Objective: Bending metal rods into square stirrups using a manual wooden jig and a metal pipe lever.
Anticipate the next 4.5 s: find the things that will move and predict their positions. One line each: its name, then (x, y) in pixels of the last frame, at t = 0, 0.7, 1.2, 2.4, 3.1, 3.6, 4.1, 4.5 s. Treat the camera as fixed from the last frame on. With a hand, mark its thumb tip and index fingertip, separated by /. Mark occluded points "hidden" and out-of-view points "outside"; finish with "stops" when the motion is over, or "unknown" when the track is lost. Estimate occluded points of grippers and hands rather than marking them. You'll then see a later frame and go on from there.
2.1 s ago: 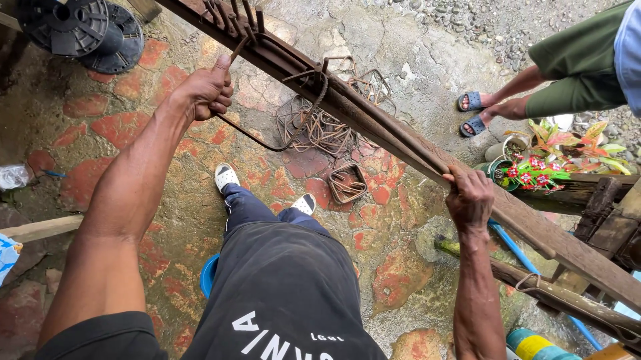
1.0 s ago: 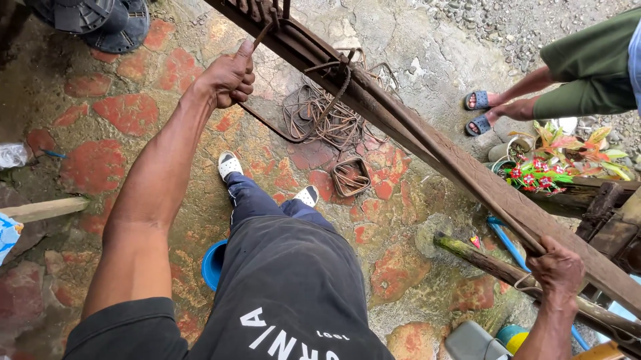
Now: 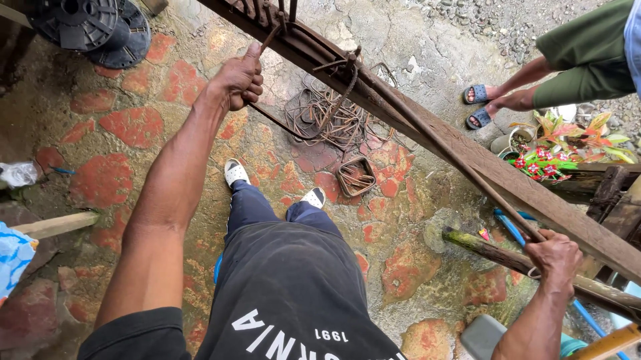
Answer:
long metal pipe lever: (456, 161) (461, 164) (455, 155) (463, 161) (447, 180) (358, 223) (287, 196) (309, 195)
left hand: (259, 42)/(248, 70) (258, 38)/(247, 66) (263, 42)/(249, 70) (263, 36)/(254, 65) (254, 39)/(244, 68) (254, 43)/(255, 72) (254, 45)/(255, 72) (266, 47)/(267, 71)
right hand: (527, 236)/(539, 230) (529, 243)/(535, 244) (543, 241)/(545, 222) (542, 236)/(548, 236) (497, 276)/(505, 272) (309, 326)/(317, 337) (196, 271)/(197, 295) (228, 283)/(218, 304)

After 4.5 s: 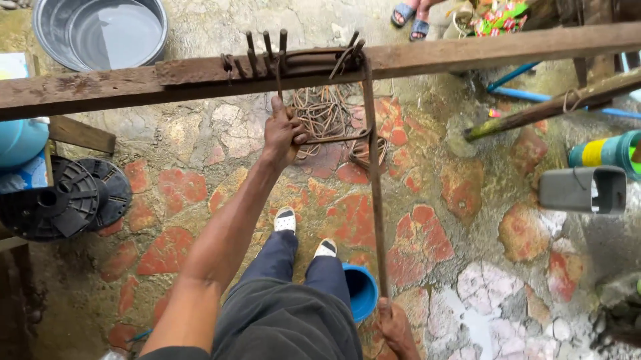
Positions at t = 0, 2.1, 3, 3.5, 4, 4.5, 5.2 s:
long metal pipe lever: (377, 185) (308, 178) (228, 278) (503, 199) (387, 217) (416, 203) (438, 168)
square rebar stirrup: (324, 97) (327, 100) (327, 96) (321, 100) (319, 109) (309, 107) (312, 103)
left hand: (275, 97)/(288, 115) (290, 104)/(297, 125) (292, 110)/(293, 126) (281, 112)/(290, 124) (290, 140)/(293, 145) (273, 115)/(277, 140) (272, 110)/(281, 136)
right hand: (380, 299)/(384, 321) (237, 264)/(230, 267) (279, 209)/(270, 214) (463, 188)/(462, 200) (390, 227)/(396, 222) (399, 201)/(404, 188) (426, 170)/(426, 157)

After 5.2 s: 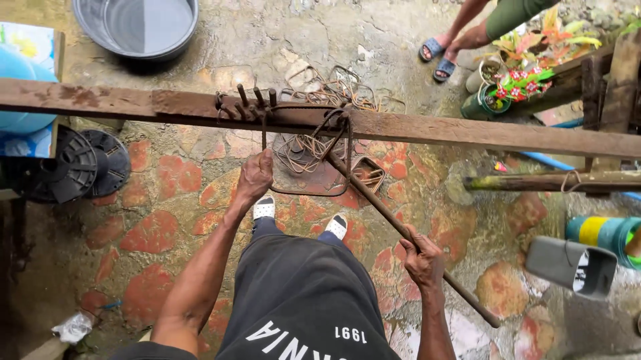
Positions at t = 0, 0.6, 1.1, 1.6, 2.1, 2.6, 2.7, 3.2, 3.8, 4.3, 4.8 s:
long metal pipe lever: (412, 240) (436, 231) (435, 240) (437, 251) (399, 234) (444, 290) (435, 316) (414, 353) (450, 337) (427, 301) (381, 253)
square rebar stirrup: (306, 150) (306, 153) (306, 153) (301, 152) (298, 175) (335, 182) (323, 189) (324, 191) hidden hidden hidden
left hand: (266, 151)/(270, 175) (253, 147)/(272, 156) (251, 151)/(279, 158) (253, 153)/(263, 165) (228, 148)/(235, 181) (326, 182)/(315, 188) (317, 189)/(308, 193) (321, 184)/(315, 195) (308, 184)/(302, 185) (266, 283)/(261, 283) (231, 292)/(219, 280)
right hand: (400, 239)/(404, 225) (416, 225)/(418, 209) (413, 230)/(415, 213) (416, 237)/(420, 222) (419, 254)/(428, 242) (438, 289)/(445, 282) (432, 308)/(436, 303) (413, 351)/(419, 352) (443, 327)/(446, 318) (410, 289)/(412, 281) (372, 251)/(373, 248)

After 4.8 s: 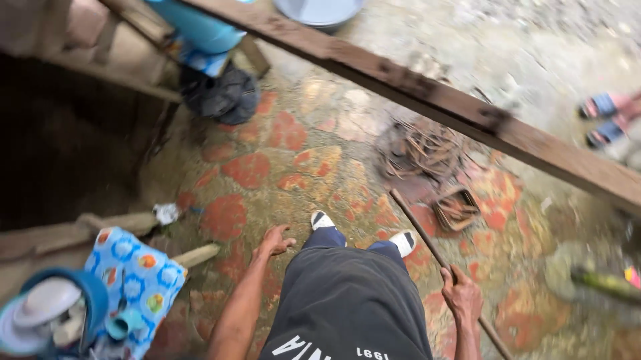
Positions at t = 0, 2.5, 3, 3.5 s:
long metal pipe lever: (453, 277) hidden hidden (297, 191)
straight rebar rod: hidden hidden outside (92, 4)
left hand: (294, 240)/(288, 226) outside outside outside/(66, 1)

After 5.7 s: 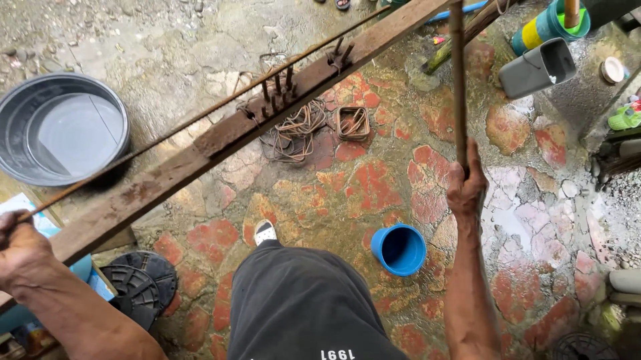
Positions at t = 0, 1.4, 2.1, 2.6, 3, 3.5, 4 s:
long metal pipe lever: (462, 145) (407, 125) (416, 122) (451, 75) (477, 15) outside outside
straight rebar rod: (205, 113) (195, 157) (194, 152) (240, 129) (251, 113) stops
left hand: (13, 219)/(1, 218) (24, 245)/(93, 248) (316, 81)/(315, 77) (304, 88)/(304, 83) (308, 76)/(306, 81) (300, 77)/(304, 81) (299, 77)/(305, 80)
right hand: (459, 164)/(473, 139) (400, 122)/(401, 97) (406, 122)/(402, 97) (444, 80)/(432, 60) (478, 23)/(469, 12) (477, 3)/outside outside

